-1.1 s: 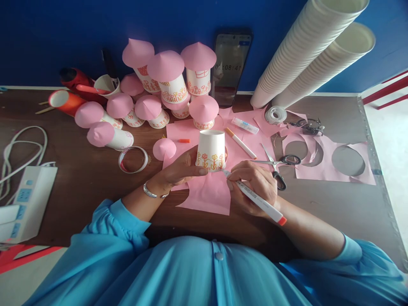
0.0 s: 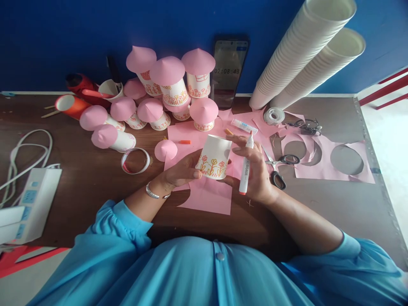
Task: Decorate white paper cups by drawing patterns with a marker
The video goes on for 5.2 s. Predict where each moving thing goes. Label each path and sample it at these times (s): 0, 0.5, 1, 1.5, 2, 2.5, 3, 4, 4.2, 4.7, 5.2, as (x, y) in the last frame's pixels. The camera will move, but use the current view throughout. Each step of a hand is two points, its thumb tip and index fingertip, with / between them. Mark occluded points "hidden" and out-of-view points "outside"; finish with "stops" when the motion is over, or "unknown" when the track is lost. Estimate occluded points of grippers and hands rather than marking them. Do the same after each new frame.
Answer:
white paper cup with flower drawings: (215, 157) (212, 151) (209, 148) (210, 149) (210, 150) (210, 149) stops
white marker with red end: (246, 165) (247, 166) (248, 200) (244, 200) (249, 199) stops
left hand: (200, 177)/(220, 156) (212, 175)/(216, 148) (209, 170)/(214, 144) (211, 172)/(215, 150) (211, 172)/(215, 149) (210, 172)/(215, 149) (209, 171)/(214, 147) (206, 166)/(215, 150) (207, 167)/(216, 150) stops
right hand: (219, 175)/(232, 154) (222, 176)/(233, 149) (225, 184)/(225, 184) (225, 184)/(223, 185) (228, 182)/(226, 183) stops

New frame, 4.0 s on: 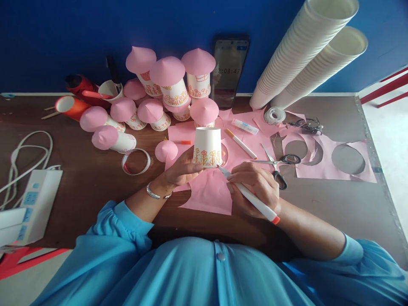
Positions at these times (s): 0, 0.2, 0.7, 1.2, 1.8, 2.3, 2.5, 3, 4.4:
white paper cup with flower drawings: (208, 147) (208, 147) (209, 149) (208, 149) (207, 149) (207, 149) (208, 152) (216, 152) (209, 147)
white marker with red end: (251, 197) (251, 197) (251, 198) (251, 197) (253, 198) (259, 185) (246, 166) (246, 158) (246, 200)
left hand: (207, 167)/(216, 150) (208, 168)/(217, 151) (209, 168)/(217, 153) (209, 170)/(218, 154) (211, 171)/(217, 154) (204, 169)/(213, 151) (200, 171)/(216, 156) (214, 181)/(217, 147) (209, 170)/(215, 146)
right hand: (230, 182)/(229, 182) (230, 181)/(228, 181) (229, 182)/(227, 183) (229, 181)/(228, 182) (231, 180)/(229, 183) (239, 180)/(234, 175) (217, 183)/(230, 156) (219, 173)/(230, 148) (229, 186)/(226, 184)

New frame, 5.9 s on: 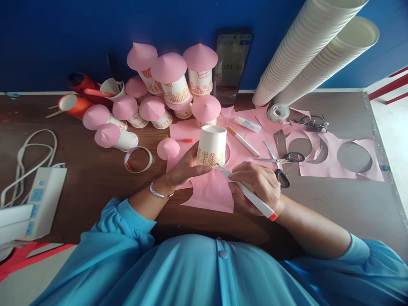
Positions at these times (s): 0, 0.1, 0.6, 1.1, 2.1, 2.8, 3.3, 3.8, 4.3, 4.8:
left hand: (212, 169)/(217, 146) (211, 169)/(217, 146) (211, 169)/(216, 145) (211, 168)/(215, 145) (207, 163)/(216, 145) (208, 165)/(217, 143) (211, 167)/(217, 141) (207, 162)/(216, 144) (207, 168)/(217, 145) (207, 164)/(216, 147)

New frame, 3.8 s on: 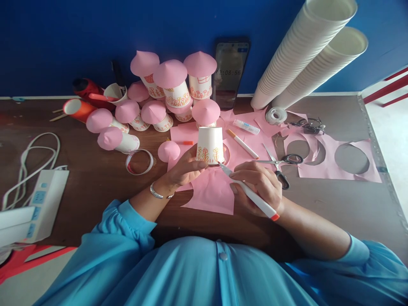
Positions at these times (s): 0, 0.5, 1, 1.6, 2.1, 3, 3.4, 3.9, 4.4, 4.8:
white paper cup with flower drawings: (210, 145) (209, 146) (208, 147) (209, 148) (210, 149) (209, 149) (209, 149) (214, 151) (218, 154) (213, 149)
white marker with red end: (251, 194) (250, 195) (250, 193) (249, 195) (249, 195) (252, 195) (253, 196) (253, 167) (246, 159) (250, 162)
left hand: (208, 163)/(216, 146) (207, 169)/(217, 148) (207, 165)/(216, 150) (211, 169)/(217, 152) (212, 169)/(217, 155) (210, 169)/(220, 153) (210, 170)/(219, 152) (206, 167)/(216, 152) (214, 182)/(224, 151) (213, 172)/(219, 148)
right hand: (232, 182)/(231, 179) (231, 184)/(230, 181) (231, 182)/(230, 179) (230, 183)/(228, 180) (231, 183)/(227, 182) (233, 181)/(231, 181) (233, 183)/(230, 182) (226, 179)/(236, 157) (221, 172)/(230, 149) (227, 174)/(239, 147)

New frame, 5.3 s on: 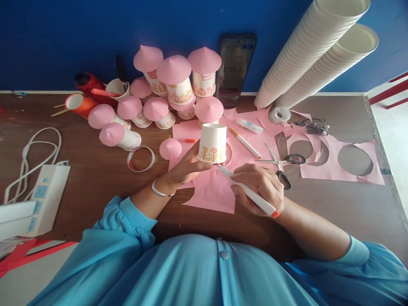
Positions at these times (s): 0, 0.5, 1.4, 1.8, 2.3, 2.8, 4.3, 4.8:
white marker with red end: (250, 193) (248, 191) (254, 189) stops
left hand: (213, 165)/(219, 142) (215, 167)/(218, 145) (214, 168)/(218, 142) (215, 168)/(218, 146) (214, 168)/(220, 148) (210, 163)/(217, 143) (214, 167)/(219, 153) (213, 165)/(219, 151)

